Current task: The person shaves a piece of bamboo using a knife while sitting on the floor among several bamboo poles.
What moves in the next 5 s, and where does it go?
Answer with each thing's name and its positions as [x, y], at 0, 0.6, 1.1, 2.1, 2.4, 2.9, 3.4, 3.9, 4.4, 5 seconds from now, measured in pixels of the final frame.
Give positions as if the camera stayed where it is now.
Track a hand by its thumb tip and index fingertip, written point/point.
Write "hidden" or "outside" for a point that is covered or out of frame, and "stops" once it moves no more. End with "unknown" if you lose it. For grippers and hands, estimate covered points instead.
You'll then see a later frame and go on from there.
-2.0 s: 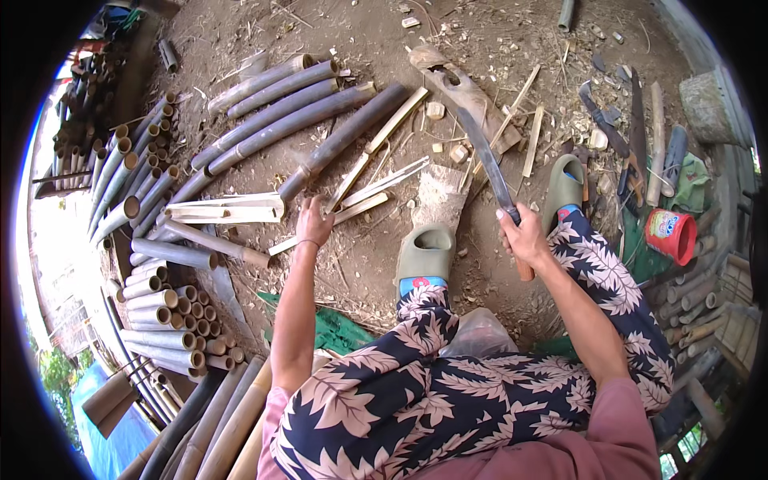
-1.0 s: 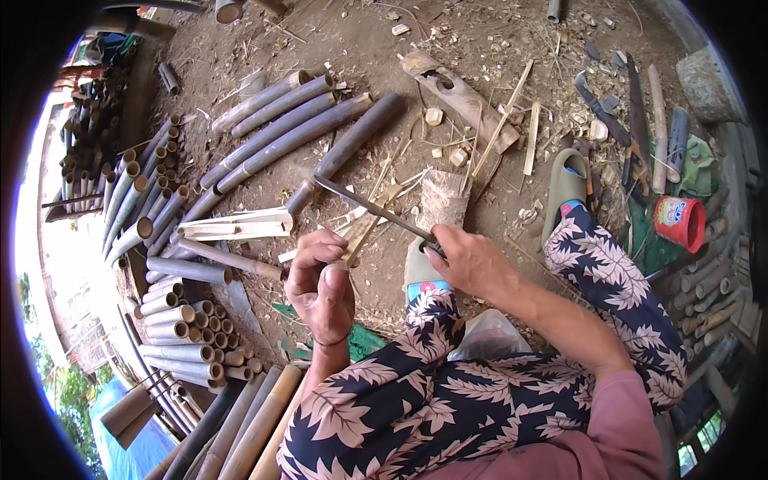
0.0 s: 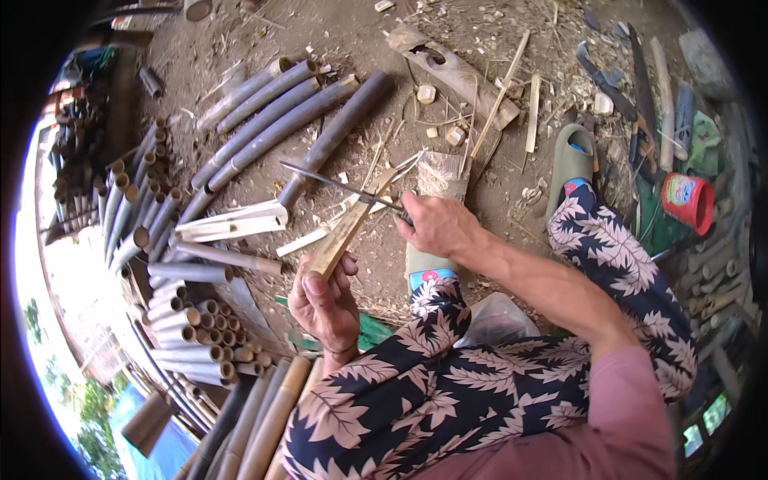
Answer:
long knife with dark blade: [360, 193] [377, 189] [417, 211] [435, 198] [440, 195] [418, 176] [442, 190] [401, 214] [429, 190] [459, 197]
flat split bamboo strip: [350, 221] [352, 220] [397, 254] [462, 228] [458, 238] [436, 236] [404, 235] [438, 233] [412, 234] [425, 264]
left hand: [303, 285]/[330, 266] [280, 265]/[287, 248] [305, 318]/[333, 285] [353, 351]/[373, 344] [358, 366]/[374, 348] [359, 368]/[369, 358] [289, 314]/[317, 280] [304, 312]/[334, 294] [280, 288]/[305, 267] [324, 325]/[340, 285]
right hand: [396, 230]/[411, 219] [407, 213]/[424, 207] [456, 244]/[470, 235] [463, 219]/[474, 212] [464, 218]/[477, 212] [450, 222]/[461, 218] [465, 230]/[478, 225] [437, 251]/[450, 245] [460, 216]/[471, 211] [482, 235]/[495, 228]

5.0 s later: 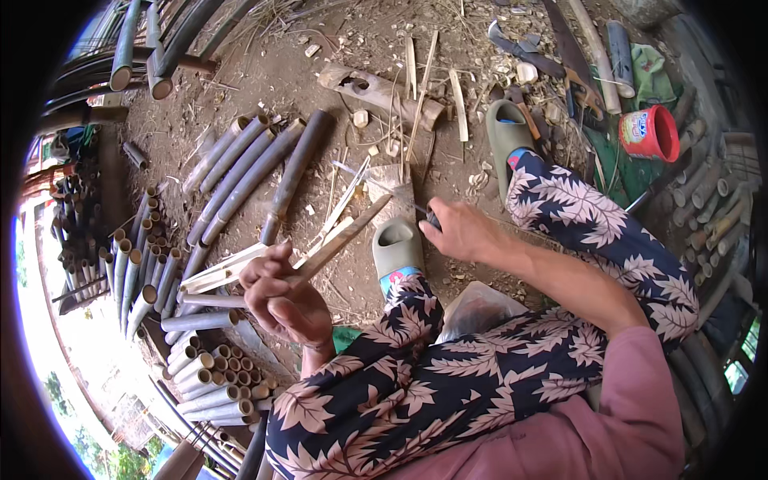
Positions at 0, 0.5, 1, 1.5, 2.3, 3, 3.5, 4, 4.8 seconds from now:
long knife with dark blade: [396, 196] [319, 263] [373, 215] [370, 193] [402, 205] [417, 196] [376, 203] [303, 265] [318, 261]
flat split bamboo strip: [332, 247] [340, 244] [328, 244] [314, 259] [319, 262] [336, 202] [303, 243] [324, 244] [335, 239]
left hand: [262, 306]/[273, 276] [278, 339]/[297, 312] [250, 333]/[273, 312] [230, 330]/[243, 327] [232, 328]/[247, 328] [342, 220]/[341, 211] [236, 276]/[228, 255] [247, 324]/[275, 319] [251, 327]/[280, 321]
right hand: [426, 224]/[440, 215] [386, 273]/[396, 258] [405, 239]/[415, 232] [399, 221]/[411, 216] [420, 220]/[432, 214] [439, 219]/[452, 214] [408, 232]/[415, 218] [366, 283]/[377, 268] [380, 266]/[391, 257]

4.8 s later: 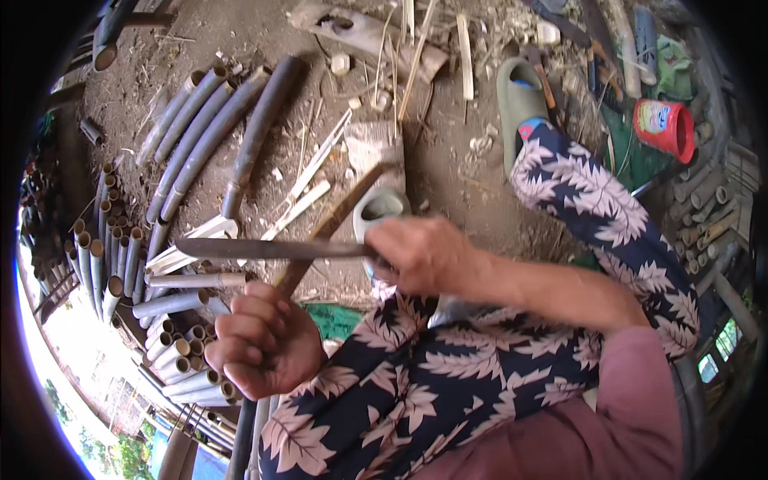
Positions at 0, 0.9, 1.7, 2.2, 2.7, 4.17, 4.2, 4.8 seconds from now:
long knife with dark blade: [294, 250] [302, 237] [356, 185] [342, 181] [332, 182] [382, 162] [385, 157] [341, 162]
flat split bamboo strip: [319, 236] [319, 243] [315, 243] [311, 248] [324, 241] [304, 250] [313, 242] [307, 254]
left hand: [224, 378]/[258, 356] [255, 398]/[265, 353] [234, 393]/[247, 347] [236, 395]/[249, 342] [272, 405]/[275, 356] [239, 361]/[262, 334] [238, 353]/[262, 329] [231, 368]/[258, 351]
right hand: [373, 254]/[386, 243] [381, 235]/[394, 225] [400, 205]/[412, 193] [395, 221]/[411, 207] [384, 211]/[396, 200] [414, 176]/[426, 167] [416, 175]/[428, 166] [394, 190]/[406, 176]

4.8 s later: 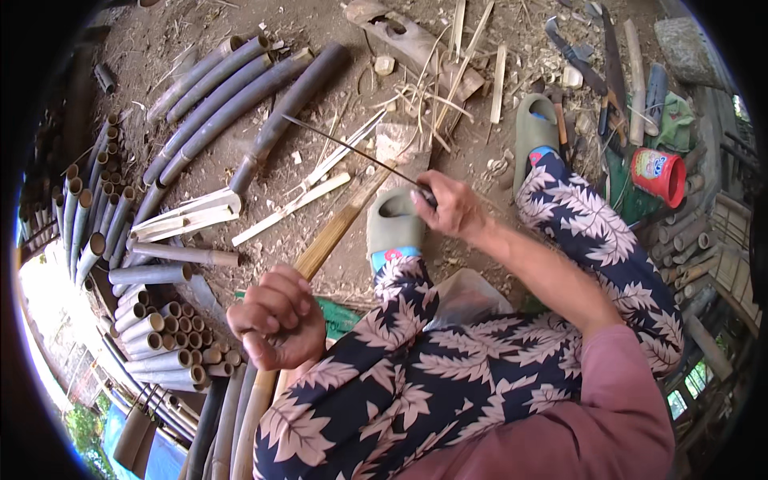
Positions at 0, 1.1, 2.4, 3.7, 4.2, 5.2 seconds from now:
long knife with dark blade: [367, 157] [398, 163] [424, 149] [412, 167] [395, 152] [417, 161]
flat split bamboo strip: [329, 236] [298, 218] [302, 239] stops
dark brown bamboo tube: [282, 119] [282, 119] [231, 213] [291, 200] stops
left hand: [244, 341]/[274, 326] [190, 295]/[214, 281] [183, 227]/[179, 229] [202, 209]/[200, 201] [207, 235]/[193, 212] [195, 239]/[186, 222]
right hand: [414, 192]/[426, 182] [422, 188]/[436, 186] [443, 197]/[455, 189] [421, 184]/[432, 173] [420, 177]/[432, 168] [417, 186]/[428, 171]

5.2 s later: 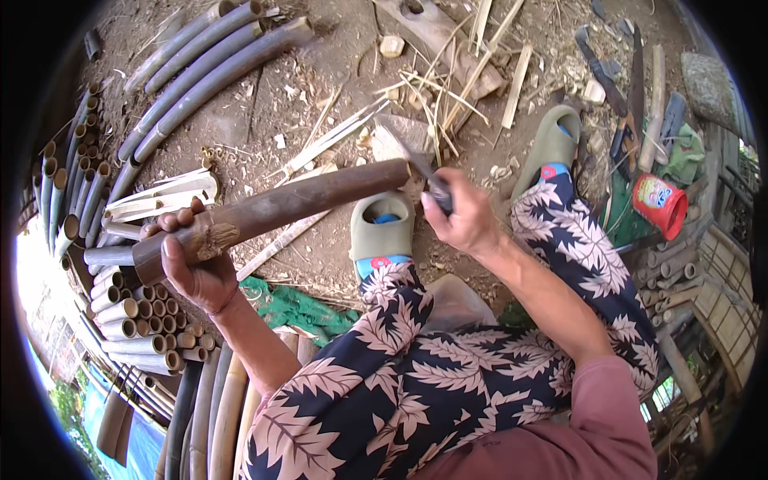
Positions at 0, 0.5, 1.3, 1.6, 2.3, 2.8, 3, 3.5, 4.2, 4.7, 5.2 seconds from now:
long knife with dark blade: [421, 167] [411, 163] [410, 158] [419, 167] [393, 129] [426, 180] [409, 163] [401, 148] [403, 157] [411, 155] [421, 154]
dark brown bamboo tube: [276, 209] [274, 215] [275, 205] [273, 214] [273, 206] [272, 205] [271, 187] [269, 203] [279, 176] [280, 136] [297, 231]
left hand: [165, 247]/[156, 225] [167, 255]/[152, 200] [154, 241]/[145, 223] [160, 284]/[138, 244] [154, 239]/[150, 227] [159, 254]/[142, 220] [153, 213]/[166, 192] [167, 221]/[159, 201] [202, 191]/[207, 175] [301, 147]/[292, 109] [289, 251]/[232, 196]
right hand: [419, 196]/[432, 179] [435, 203]/[448, 199] [431, 195]/[444, 187] [417, 196]/[430, 182] [423, 191]/[435, 177] [424, 195]/[437, 184] [427, 203]/[442, 198] [426, 185]/[440, 180] [432, 205]/[443, 193] [436, 195]/[451, 187] [444, 213]/[456, 192]

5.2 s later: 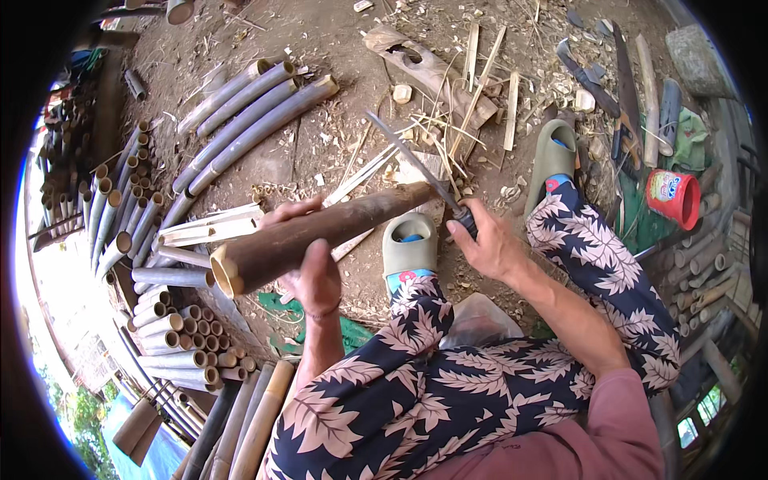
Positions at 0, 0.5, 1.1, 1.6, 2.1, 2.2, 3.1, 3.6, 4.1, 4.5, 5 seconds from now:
long knife with dark blade: [428, 178] [351, 178] [391, 188] [351, 199] [421, 188] [421, 191] [403, 199] [373, 219] [352, 211] [424, 181] [364, 222]
dark brown bamboo tube: [326, 229] [357, 265] [374, 255] [378, 252] [359, 264] [381, 258] [387, 261] [381, 265] [347, 249] [351, 249] [313, 230]
left hand: [320, 241]/[279, 205] [345, 342]/[294, 300] [338, 336]/[287, 298] [336, 343]/[287, 305] [323, 357]/[274, 325] [346, 367]/[300, 338] [373, 365]/[336, 341] [370, 361]/[332, 339] [281, 311]/[243, 287] [285, 315]/[250, 288] [212, 279]/[204, 253]
right hand: [452, 224]/[463, 208] [415, 257]/[425, 220] [420, 230]/[440, 221] [423, 255]/[441, 234] [439, 217]/[454, 212] [435, 232]/[450, 224] [437, 235]/[447, 217] [437, 237]/[450, 225] [416, 243]/[431, 228] [444, 213]/[459, 209] [419, 250]/[431, 226]

